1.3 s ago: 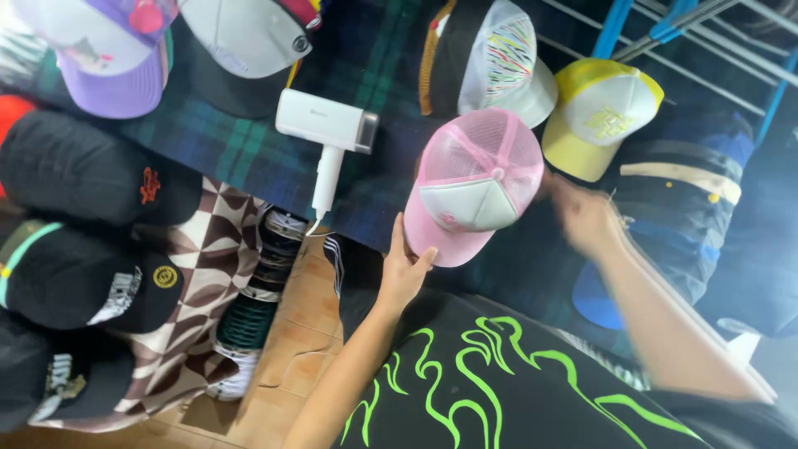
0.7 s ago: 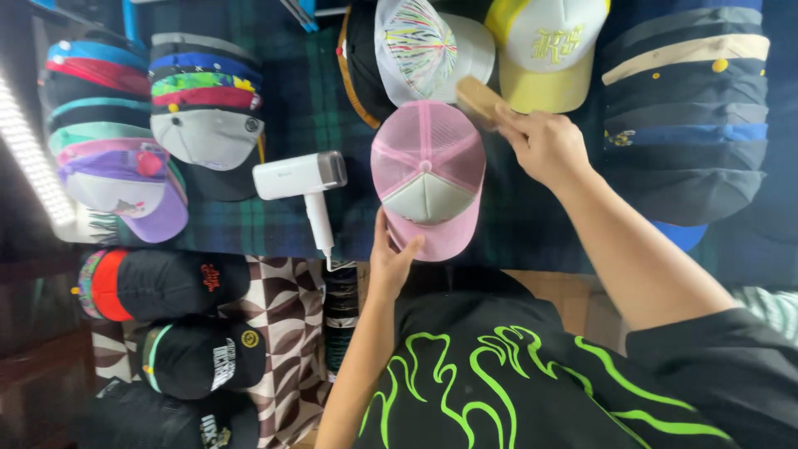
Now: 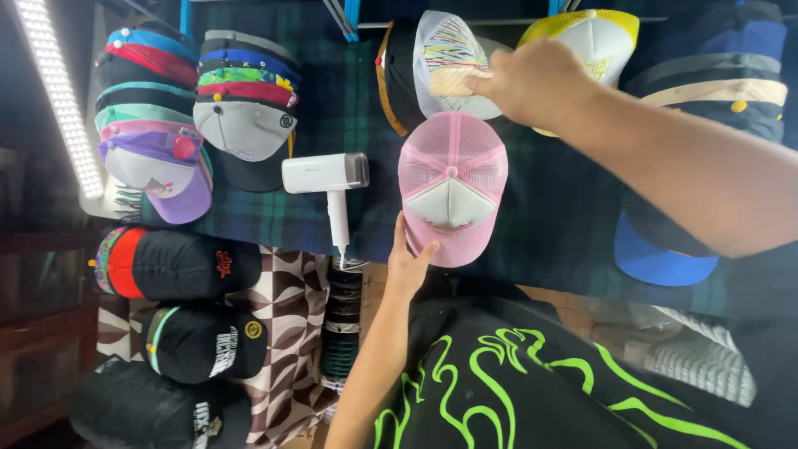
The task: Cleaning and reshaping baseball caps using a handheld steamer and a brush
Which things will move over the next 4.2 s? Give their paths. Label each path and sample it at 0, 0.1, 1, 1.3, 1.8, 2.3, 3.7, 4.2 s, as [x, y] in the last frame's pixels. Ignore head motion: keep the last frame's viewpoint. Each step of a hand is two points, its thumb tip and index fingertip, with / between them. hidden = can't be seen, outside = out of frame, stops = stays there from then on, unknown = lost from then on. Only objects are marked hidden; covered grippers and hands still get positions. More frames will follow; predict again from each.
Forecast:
wooden brush: [459, 81] [418, 149] [511, 258] [501, 120] [523, 299] [521, 174] [422, 212] [481, 230]
left hand: [436, 243]/[400, 212] [437, 243]/[399, 213] [442, 237]/[404, 207] [439, 240]/[403, 208] [438, 240]/[403, 211] [425, 242]/[415, 225] stops
right hand: [499, 90]/[465, 77] [468, 143]/[434, 159] [529, 288]/[525, 266] [509, 150]/[513, 131] [540, 329]/[540, 308] [509, 208]/[524, 190] [419, 249]/[418, 231] [459, 248]/[482, 240]

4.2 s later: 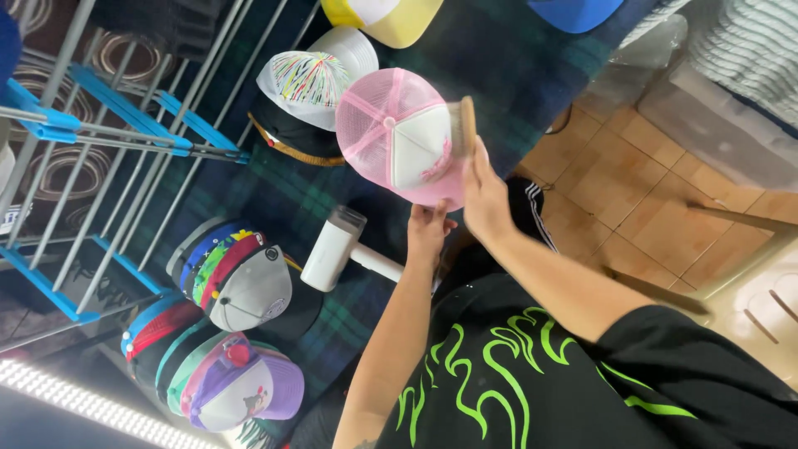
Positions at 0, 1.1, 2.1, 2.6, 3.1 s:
wooden brush: [465, 131] [460, 194] [427, 132] [452, 206] [402, 156]
left hand: [444, 200]/[435, 198] [404, 200]/[411, 195] [408, 199]/[414, 197] [410, 199]/[417, 196] [441, 201]/[430, 198]
right hand: [469, 160]/[476, 137] [500, 203]/[469, 199] [453, 165]/[443, 163] [470, 238]/[467, 204] [446, 190]/[423, 167]

